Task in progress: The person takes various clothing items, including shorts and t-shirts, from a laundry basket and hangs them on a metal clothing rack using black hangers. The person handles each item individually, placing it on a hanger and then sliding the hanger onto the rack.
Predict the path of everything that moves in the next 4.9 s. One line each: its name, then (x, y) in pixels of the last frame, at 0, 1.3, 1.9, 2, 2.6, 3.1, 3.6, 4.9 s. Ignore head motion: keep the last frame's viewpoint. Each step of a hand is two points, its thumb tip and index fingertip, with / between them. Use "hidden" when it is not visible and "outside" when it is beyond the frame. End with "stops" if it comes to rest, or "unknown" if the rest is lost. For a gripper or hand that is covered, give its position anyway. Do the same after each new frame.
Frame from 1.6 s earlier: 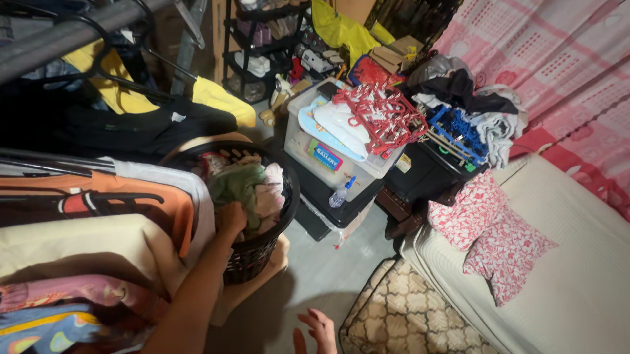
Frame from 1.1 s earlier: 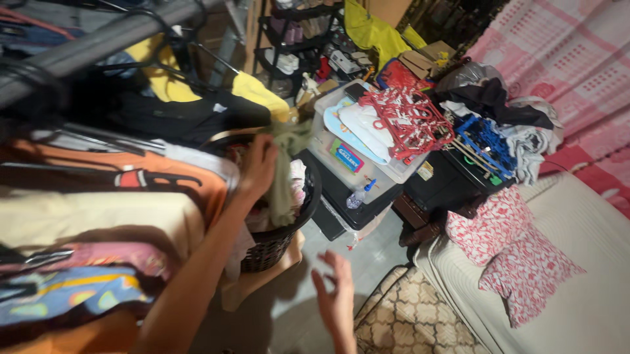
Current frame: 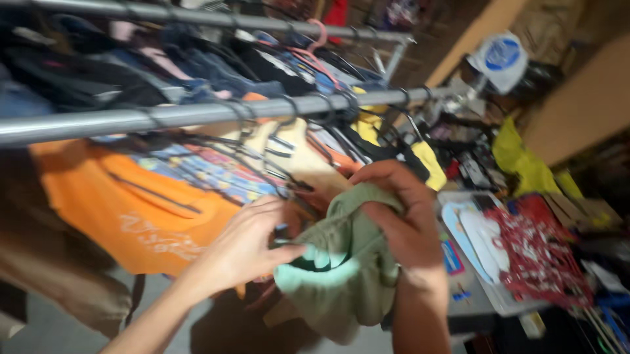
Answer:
mint green shorts: (340, 261) outside outside outside (25, 290) (57, 266) (34, 270) (63, 291)
left hand: (301, 256)/(293, 233) outside outside outside outside outside outside (33, 277)/(26, 254)
right hand: (368, 209)/(361, 182) (102, 226)/(81, 217) (32, 212)/outside (29, 209)/outside (76, 198)/(34, 177) (99, 198)/(57, 176) (90, 183)/(52, 151) (69, 207)/(58, 180)

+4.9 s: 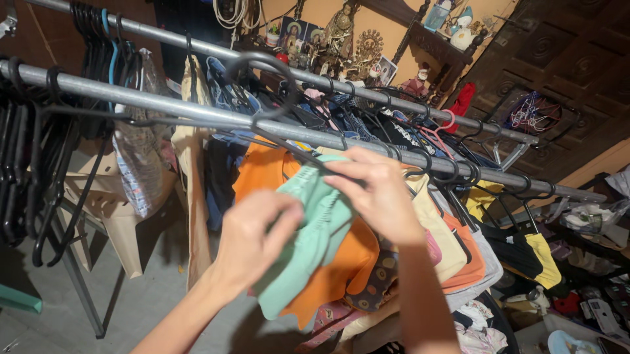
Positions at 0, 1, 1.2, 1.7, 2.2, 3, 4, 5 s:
mint green shorts: (305, 231) (285, 232) (292, 233) (257, 232) (260, 250) (174, 193) (181, 140) (181, 78)
black plastic hanger: (241, 133) (326, 189) (318, 175) (275, 189) (283, 201) (172, 165) (169, 64) hidden
left hand: (300, 215)/(296, 201) (218, 212)/(188, 201) (245, 195)/(231, 172) (206, 189)/(208, 174) (197, 206)/(196, 194) (182, 202)/(178, 204) (175, 84)/(172, 90) (192, 112)/(171, 92)
right hand: (329, 181)/(328, 165) (404, 224)/(402, 210) (387, 212)/(386, 197) (365, 226)/(357, 204) (355, 248)/(360, 239) (201, 232)/(203, 214) (191, 151)/(199, 133) (207, 186)/(216, 162)

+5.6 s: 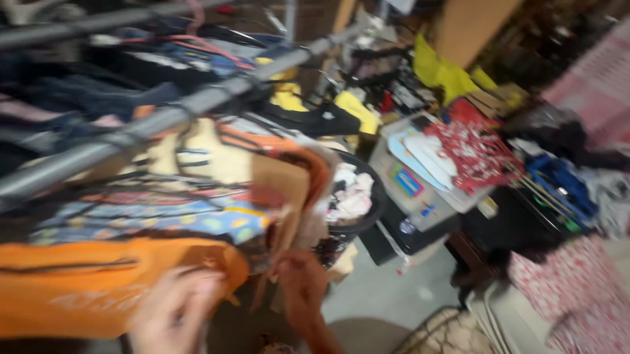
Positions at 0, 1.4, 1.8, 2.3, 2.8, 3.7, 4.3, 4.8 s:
pale pink printed shorts: (349, 194) (357, 161) (333, 184) (286, 227) (178, 256) outside outside outside
left hand: (204, 284)/(205, 280) (355, 130)/(353, 129) (316, 132)/(322, 129) (241, 234)/(219, 224) outside unknown
right hand: (284, 264)/(281, 257) (391, 205)/(410, 190) (403, 166)/(399, 151) (289, 178)/(310, 156) (146, 197)/(158, 171) outside outside (75, 268)/(10, 246)

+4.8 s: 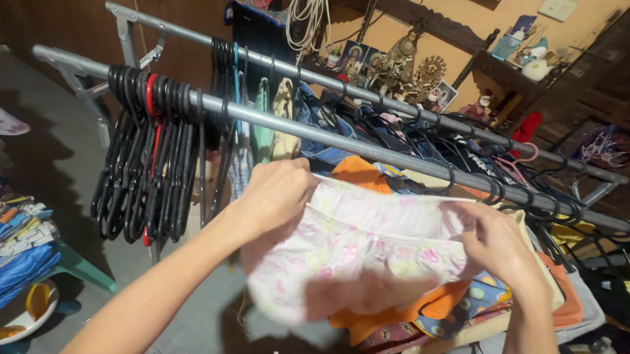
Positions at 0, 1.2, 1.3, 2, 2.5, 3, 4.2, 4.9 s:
pale pink printed shorts: (354, 251) (398, 248) (394, 245) (392, 239) (383, 234) (383, 238) (389, 236) (397, 220)
black plastic hanger: hidden hidden (195, 146) (180, 140) (161, 162) (191, 146) hidden (306, 156)
left hand: (302, 189)/(301, 193) (196, 157)/(191, 149) (202, 170)/(192, 160) (178, 166)/(170, 159) (143, 189)/(131, 179) (203, 174)/(195, 172) (108, 246)/(110, 233) (374, 177)/(368, 171)
right hand: (464, 239)/(446, 209) (445, 210)/(435, 186) (446, 210)/(436, 186) (441, 206)/(429, 186) (435, 200)/(422, 180) (437, 202)/(424, 182) (441, 203)/(427, 182) (442, 190)/(427, 159)

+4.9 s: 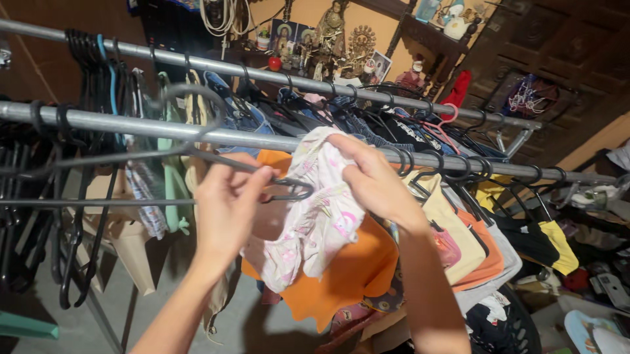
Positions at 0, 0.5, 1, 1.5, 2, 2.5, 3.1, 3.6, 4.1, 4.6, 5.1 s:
pale pink printed shorts: (307, 211) (309, 219) (313, 212) (273, 200) (281, 203) (246, 192) (247, 208) (282, 259) (275, 253) (221, 238) (206, 231)
black plastic hanger: (172, 162) (223, 162) (299, 143) (312, 148) (314, 119) (261, 66) (264, 115) (317, 207) (275, 198) (226, 190) (205, 188)
bunch of black hangers with one red: (25, 211) (25, 211) (25, 211) (25, 211) (25, 211) (25, 211) (25, 211) (25, 211) (25, 211) outside outside
left hand: (264, 172)/(259, 165) (304, 171)/(300, 165) (243, 223)/(230, 215) (204, 173)/(180, 158) (212, 129)/(221, 112) (161, 85)/(148, 66) (166, 125)/(167, 115) (186, 200)/(191, 189) (152, 183)/(141, 161) (90, 190)/(80, 159) (26, 183)/(20, 171)
right hand: (347, 171)/(329, 139) (316, 181)/(316, 147) (377, 173)/(371, 152) (387, 179)/(382, 162) (390, 168)/(381, 152) (391, 146)/(385, 110) (366, 174)/(361, 173) (399, 249)/(393, 246) (345, 246)/(345, 234) (298, 238)/(297, 230) (281, 235)/(281, 227)

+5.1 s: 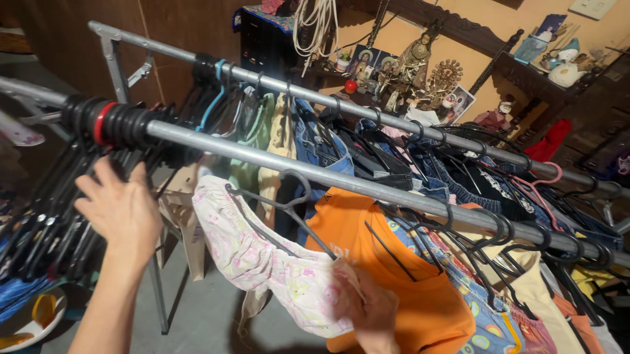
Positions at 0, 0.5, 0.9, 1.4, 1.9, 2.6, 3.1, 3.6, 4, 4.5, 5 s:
pale pink printed shorts: (274, 258) (276, 263) (269, 264) (213, 253) (220, 250) (250, 224) (255, 175) (249, 156) (251, 108) (251, 108) hidden
black plastic hanger: (281, 214) (285, 220) (281, 232) (223, 253) (215, 226) (248, 140) (259, 97) (256, 100) (256, 95) hidden hidden
bunch of black hangers with one red: (79, 187) (94, 188) (105, 200) (105, 200) (105, 200) (105, 200) (105, 200) (105, 200) (105, 200) hidden hidden
left hand: (141, 184)/(138, 172) (158, 191)/(152, 177) (223, 234)/(211, 241) (238, 304)/(235, 291) (207, 264)/(201, 262) (258, 169)/(251, 172) (265, 119)/(257, 125) (263, 125)/(253, 127) (269, 145)/(251, 120) (332, 234)/(332, 222) outside
right hand: (346, 281)/(347, 271) (340, 292)/(342, 282) (329, 305)/(330, 295) (270, 340)/(262, 320) (234, 171)/(244, 158) (284, 166)/(284, 149) (288, 167)/(285, 149) (274, 167)/(273, 148) (276, 176)/(280, 155) (369, 304)/(381, 289) outside

